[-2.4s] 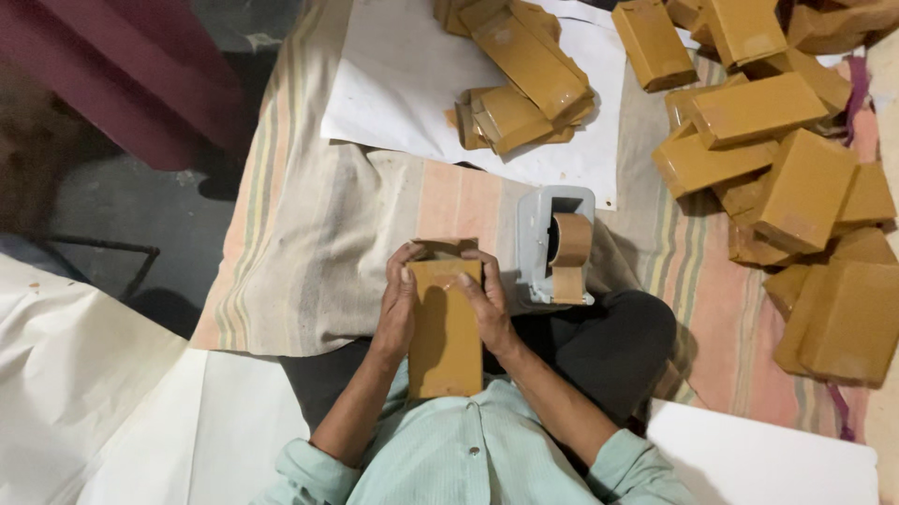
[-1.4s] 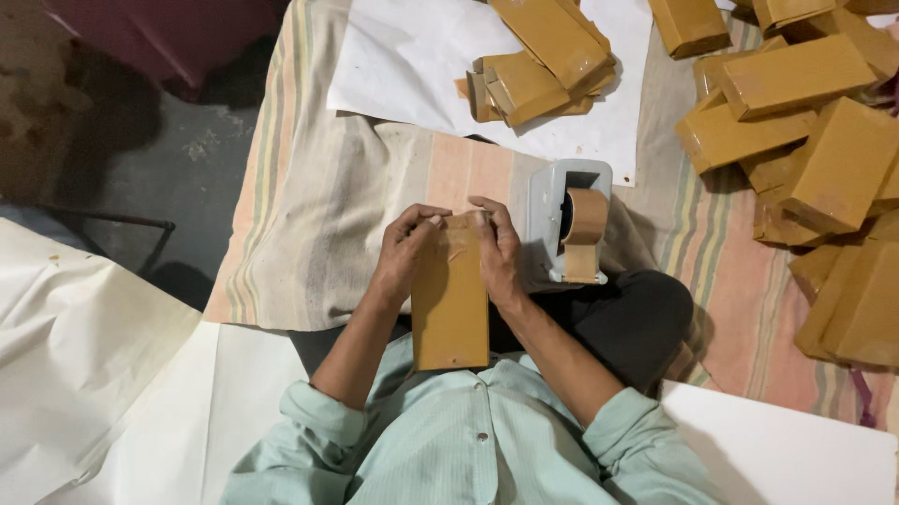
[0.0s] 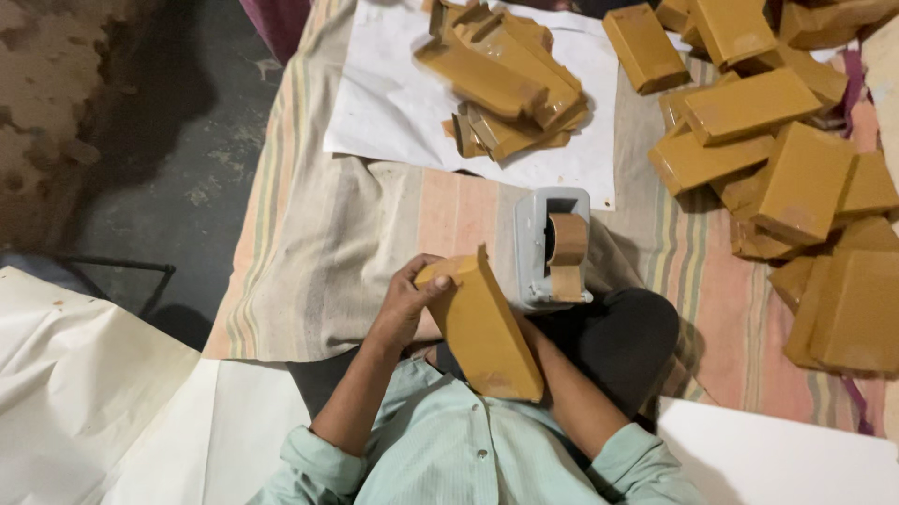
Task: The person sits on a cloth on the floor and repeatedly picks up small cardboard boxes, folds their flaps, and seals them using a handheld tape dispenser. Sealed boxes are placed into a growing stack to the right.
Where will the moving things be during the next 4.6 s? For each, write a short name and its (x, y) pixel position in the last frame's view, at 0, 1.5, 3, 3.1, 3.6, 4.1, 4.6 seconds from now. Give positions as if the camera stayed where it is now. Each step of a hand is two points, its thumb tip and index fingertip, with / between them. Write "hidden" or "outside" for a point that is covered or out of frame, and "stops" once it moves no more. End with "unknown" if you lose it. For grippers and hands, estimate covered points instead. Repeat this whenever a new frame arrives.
small brown cardboard box: (480, 325) (441, 320) (460, 329) (461, 330) (459, 327) stops
left hand: (450, 277)/(452, 267) (423, 254)/(437, 252) (435, 262)/(448, 259) (439, 267)/(445, 270) (444, 260)/(446, 266) (450, 266)/(458, 264) (451, 248)/(451, 257)
right hand: (469, 293)/(449, 292) (454, 331)/(464, 247) (469, 259)/(458, 263) (471, 261)/(458, 265) (467, 248)/(460, 264) (474, 251)/(461, 265) (479, 234)/(468, 263)

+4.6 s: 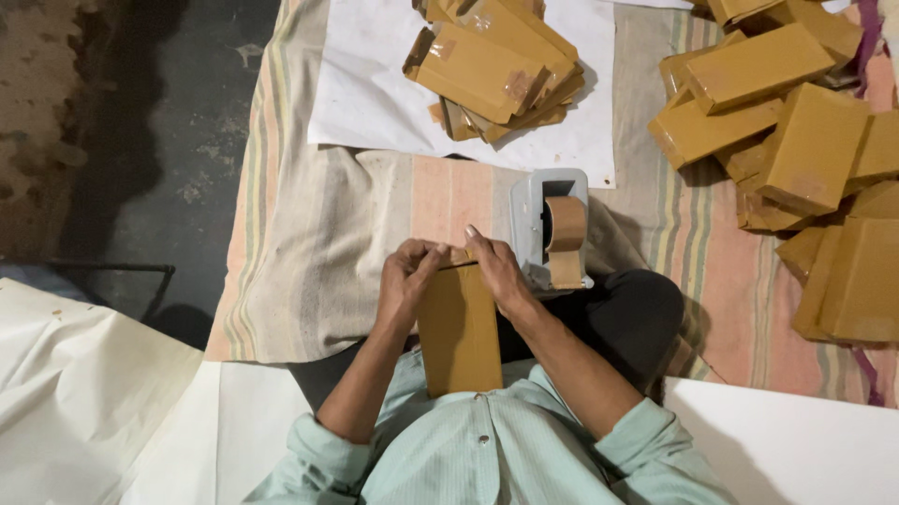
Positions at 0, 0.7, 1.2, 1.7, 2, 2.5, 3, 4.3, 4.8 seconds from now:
small brown cardboard box: (459, 323) (458, 324) (458, 330) (458, 333) (467, 313) (467, 341) (467, 340) (464, 334) (472, 311)
piece of brown tape: (565, 269) (565, 269) (565, 269) (565, 269) (574, 263) (561, 276) (570, 310) (558, 326) (527, 326)
left hand: (441, 248)/(443, 256) (447, 270)/(455, 261) (446, 279)/(457, 260) (449, 279)/(456, 264) (482, 270)/(492, 252) (514, 304)/(545, 274) (506, 308)/(544, 277) (503, 305)/(541, 279) (488, 302)/(477, 237)
right hand: (471, 229)/(462, 259) (496, 257)/(460, 259) (471, 262)/(454, 269) (457, 293)/(456, 279) (587, 284)/(590, 282) (564, 263)/(558, 276) (576, 299)/(568, 315) (562, 318)/(555, 331) (541, 321)/(529, 333)

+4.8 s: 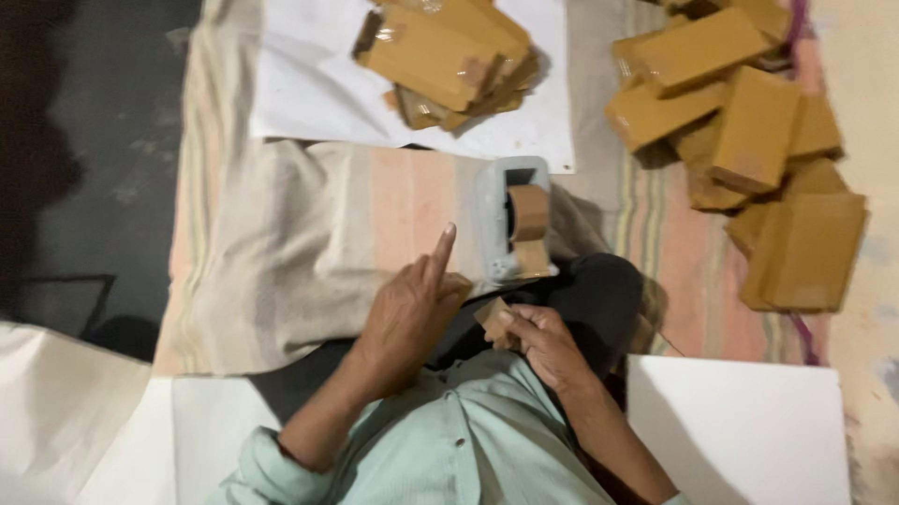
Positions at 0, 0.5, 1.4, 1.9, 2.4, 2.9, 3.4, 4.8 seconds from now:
small brown cardboard box: (438, 311) (410, 345) (418, 352) (409, 354) (401, 367) (390, 364) (377, 362) (409, 319)
piece of brown tape: (494, 321) (437, 342) (435, 356) (422, 373) (413, 371) (388, 344) (375, 341) hidden
left hand: (454, 301)/(438, 237) (418, 352)/(383, 321) (427, 377)/(420, 327) (405, 381)/(410, 323) (394, 385)/(413, 323) (372, 377)/(391, 307) (380, 329)/(353, 315) (324, 368)/(333, 303)
right hand: (508, 315)/(498, 327) (435, 331)/(446, 351) (432, 342)/(439, 361) (417, 363)/(419, 370) (423, 367)/(427, 360) (387, 344)/(395, 307) (384, 353)/(393, 329) (458, 296)/(438, 280)

